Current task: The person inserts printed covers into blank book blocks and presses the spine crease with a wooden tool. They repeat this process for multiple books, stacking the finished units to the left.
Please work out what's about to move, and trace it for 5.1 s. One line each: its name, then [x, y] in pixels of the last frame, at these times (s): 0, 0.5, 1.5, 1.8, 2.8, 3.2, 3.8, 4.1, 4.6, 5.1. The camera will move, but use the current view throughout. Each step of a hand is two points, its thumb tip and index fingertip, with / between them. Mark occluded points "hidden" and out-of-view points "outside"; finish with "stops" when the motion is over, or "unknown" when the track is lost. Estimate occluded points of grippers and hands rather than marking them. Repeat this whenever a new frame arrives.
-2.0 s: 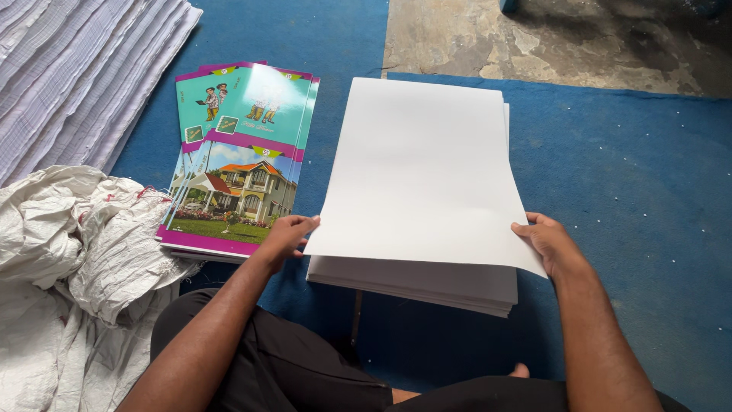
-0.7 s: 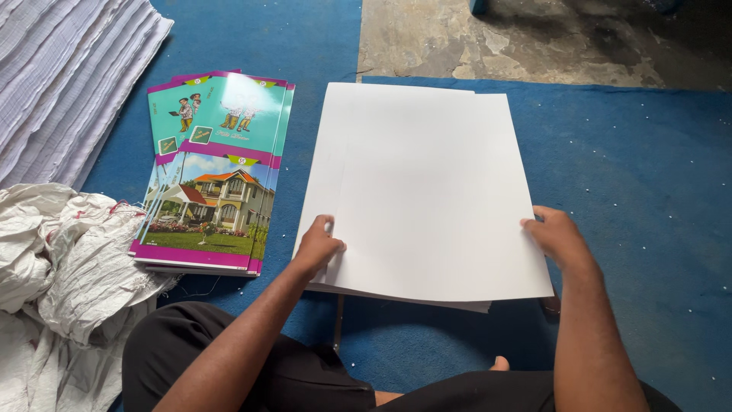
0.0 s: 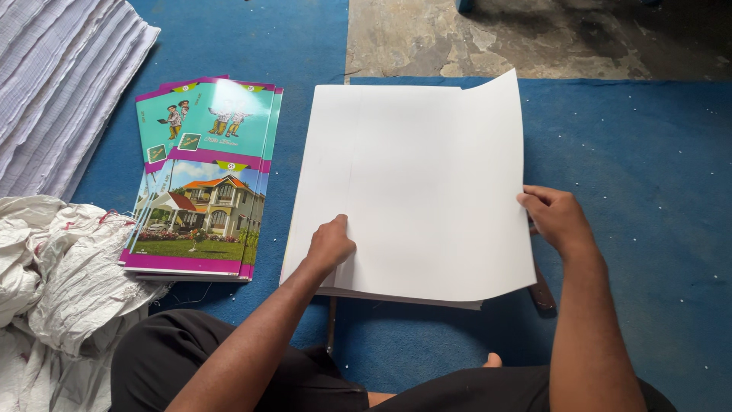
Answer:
printed cover sheet with white reverse: [435, 192] [439, 189] [407, 164] [402, 165] stops
left hand: [344, 244]/[343, 225] [368, 238]/[375, 222] [381, 208]/[377, 218] [370, 203]/[372, 214] [354, 214]/[349, 206] [358, 216]/[348, 206] [349, 211]/[347, 205] [350, 212]/[349, 207] [364, 211]/[366, 205] [385, 226]/[396, 183]
right hand: [520, 197]/[524, 191] [447, 200]/[466, 183] [395, 212]/[398, 183] [413, 189]/[428, 164] [406, 200]/[423, 170] [407, 201]/[424, 172] [406, 201]/[423, 173] [406, 201]/[424, 172] [401, 202]/[420, 172] [412, 181]/[423, 169]

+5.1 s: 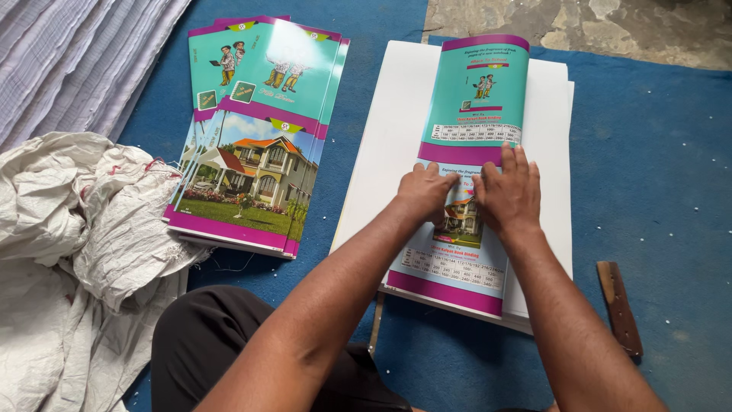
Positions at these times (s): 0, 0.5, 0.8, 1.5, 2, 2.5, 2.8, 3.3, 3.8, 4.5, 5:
brown wooden creasing tool: [619, 309] [619, 309] [619, 309] [619, 309] [619, 309] [599, 294] [601, 259] [517, 213] [504, 204] [508, 160] [510, 133]
left hand: [436, 227]/[454, 179] [428, 219]/[451, 182] [427, 220]/[451, 179] [449, 235]/[445, 186] [444, 238]/[444, 190] [442, 240]/[446, 184] [442, 238]/[446, 183] [446, 236]/[447, 184] [446, 235]/[445, 187] [446, 234]/[447, 178] [442, 231]/[446, 167]
right hand: [472, 180]/[487, 167] [463, 182]/[479, 155] [462, 182]/[479, 155] [489, 200]/[498, 176] [567, 250]/[591, 226] [591, 306]/[607, 307] [590, 270]/[605, 261] [523, 224]/[515, 199] [512, 219]/[504, 192] [514, 173]/[514, 148] [514, 149]/[518, 126]

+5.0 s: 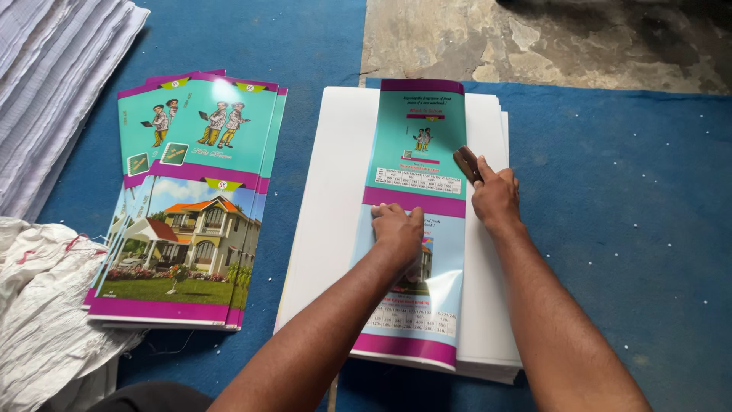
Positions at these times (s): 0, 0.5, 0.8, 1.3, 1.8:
brown wooden creasing tool: [471, 169] [470, 148] [471, 137] [467, 117] [467, 113]
right hand: [478, 183]/[479, 159] [476, 162]/[480, 139] [476, 151]/[481, 128] [472, 132]/[476, 108] [470, 127]/[477, 104]

